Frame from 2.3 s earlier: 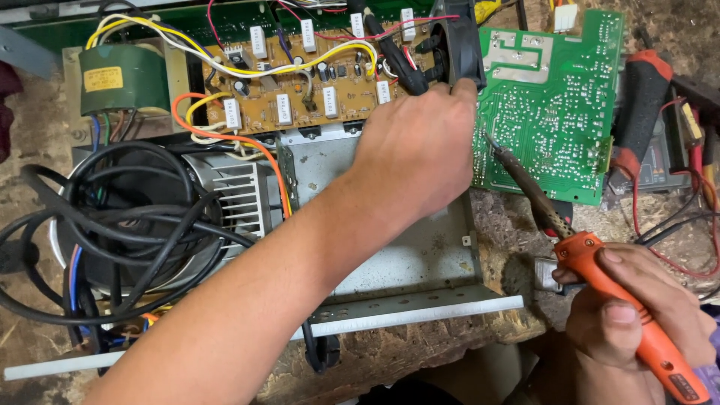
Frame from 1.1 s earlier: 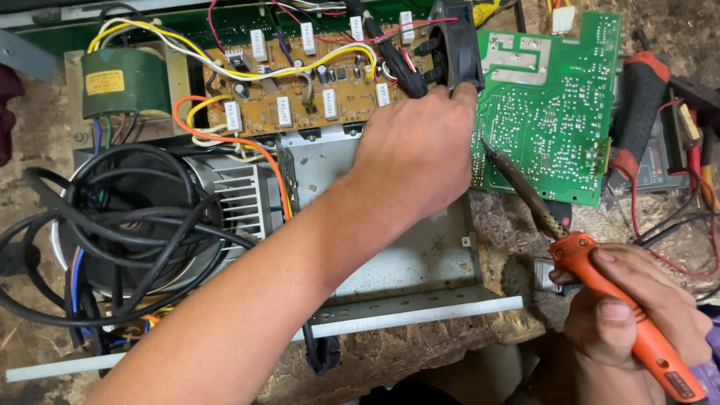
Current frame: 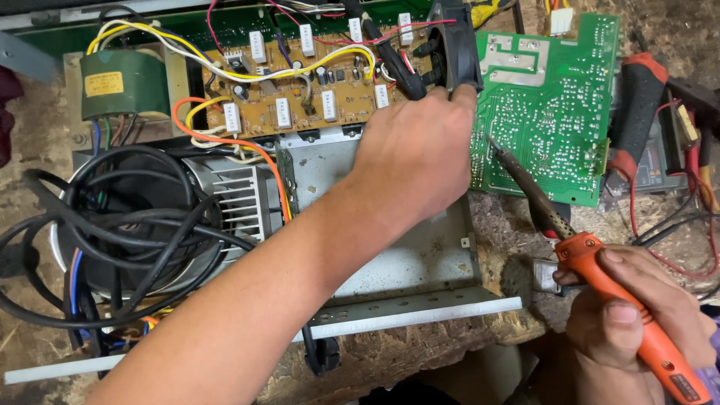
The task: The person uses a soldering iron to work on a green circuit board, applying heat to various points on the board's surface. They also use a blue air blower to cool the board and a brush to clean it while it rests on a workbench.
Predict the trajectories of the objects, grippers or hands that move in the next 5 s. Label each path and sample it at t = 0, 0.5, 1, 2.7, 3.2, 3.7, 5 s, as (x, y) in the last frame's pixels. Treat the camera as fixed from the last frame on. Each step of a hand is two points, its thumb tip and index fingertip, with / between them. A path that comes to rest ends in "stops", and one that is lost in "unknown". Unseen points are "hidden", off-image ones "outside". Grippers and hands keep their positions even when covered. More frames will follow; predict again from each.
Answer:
orange-handled soldering iron: (591, 262) (583, 261) (585, 261) outside (691, 224) (643, 223) (643, 227)
left hand: (435, 138)/(461, 95) (442, 137)/(470, 99) (441, 139)/(467, 96) (488, 132)/(463, 127) (459, 135)/(468, 115) (453, 132)/(473, 97) (455, 131)/(469, 100)
right hand: (620, 307)/(613, 254) (620, 293)/(613, 254) (615, 295)/(611, 256) outside outside (654, 241)/(688, 243) (699, 257)/(675, 229)

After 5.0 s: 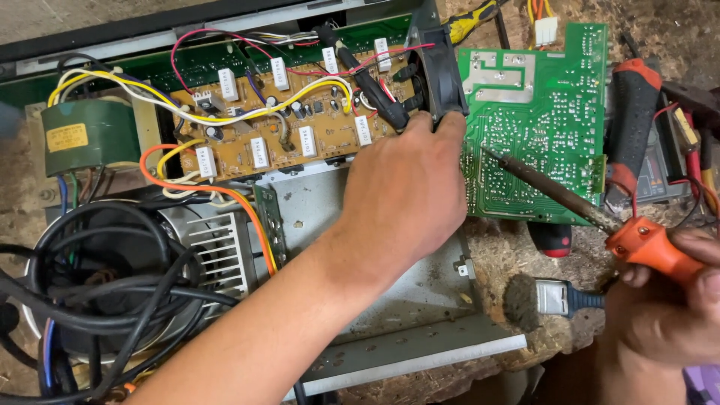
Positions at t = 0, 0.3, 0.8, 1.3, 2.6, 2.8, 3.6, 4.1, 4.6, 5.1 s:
orange-handled soldering iron: (646, 244) (631, 244) (626, 245) (628, 245) (639, 248) (644, 246) outside outside stops
red and yellow solder spool: hidden hidden hidden hidden hidden hidden (444, 152) (431, 191) (420, 229) (408, 265)
left hand: (438, 161)/(452, 126) (443, 159)/(456, 126) (445, 162)/(458, 132) (448, 162)/(456, 132) (442, 160)/(453, 134) (443, 159)/(452, 127) (493, 141)/(471, 137) (418, 267)/(445, 190) (456, 291)/(437, 200) (491, 280)/(441, 197)
right hand: (709, 277)/(680, 244) (700, 277)/(668, 247) (691, 276)/(663, 250) (684, 275)/(662, 249) (704, 281)/(675, 252) (713, 283)/(683, 251) outside outside (714, 253)/outside outside

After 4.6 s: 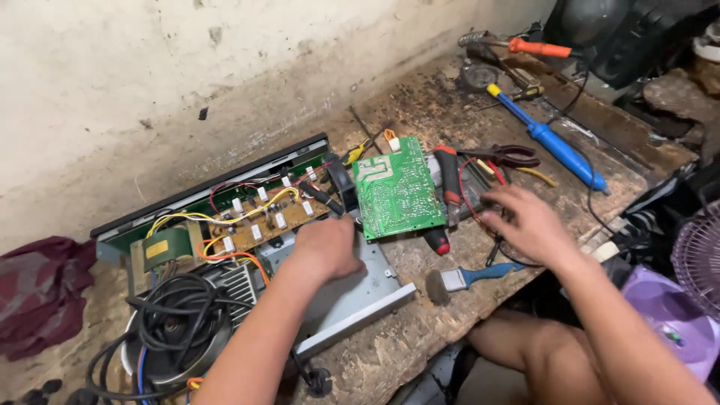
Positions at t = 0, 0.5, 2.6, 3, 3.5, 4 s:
orange and black utility knife: (449, 175) (449, 175) hidden (454, 131) (426, 177) (406, 184)
red and yellow solder spool: (346, 247) (346, 268) (342, 263) (342, 263) (342, 263) hidden
left hand: (363, 264)/(346, 226) (370, 247)/(343, 220) outside (341, 222)/(330, 197) (375, 234)/(355, 179) (376, 234)/(343, 178)
right hand: (487, 213)/(484, 194) (533, 231)/(538, 221) unknown

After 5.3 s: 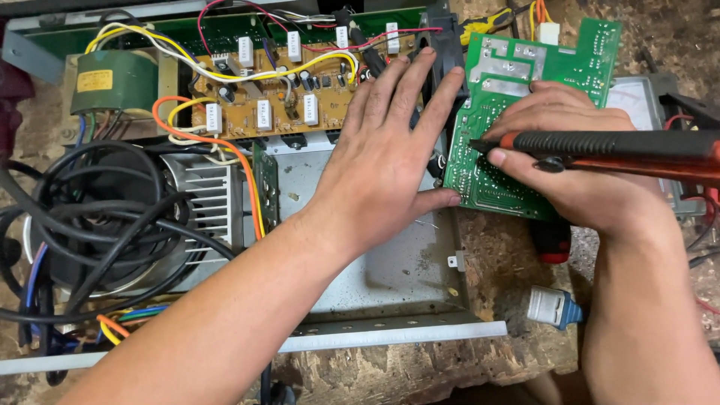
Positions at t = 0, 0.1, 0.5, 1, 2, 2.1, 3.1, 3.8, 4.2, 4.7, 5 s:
orange and black utility knife: (608, 149) (608, 148) (607, 150) (609, 152) (614, 154) (615, 153) (617, 155) stops

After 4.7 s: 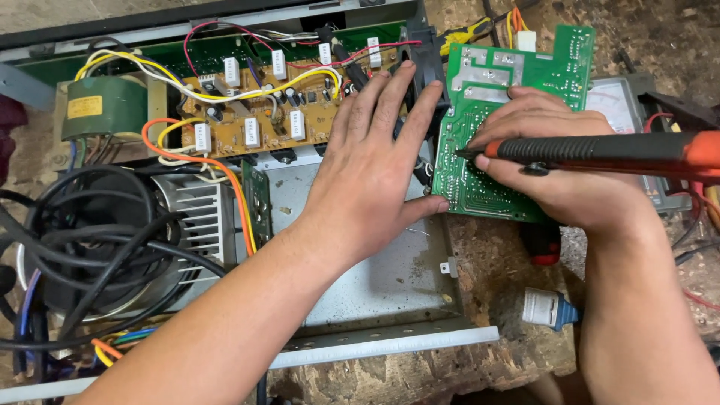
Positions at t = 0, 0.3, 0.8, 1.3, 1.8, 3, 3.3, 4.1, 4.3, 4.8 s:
orange and black utility knife: (599, 152) (597, 156) (599, 150) (601, 151) (601, 155) (617, 154) stops

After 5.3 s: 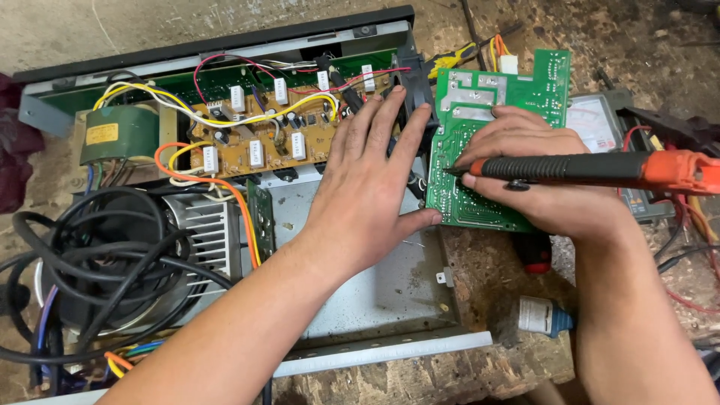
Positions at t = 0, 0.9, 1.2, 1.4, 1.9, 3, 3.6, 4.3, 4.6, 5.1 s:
orange and black utility knife: (589, 169) (590, 172) (588, 170) (587, 170) (570, 166) (586, 166) (591, 166) stops

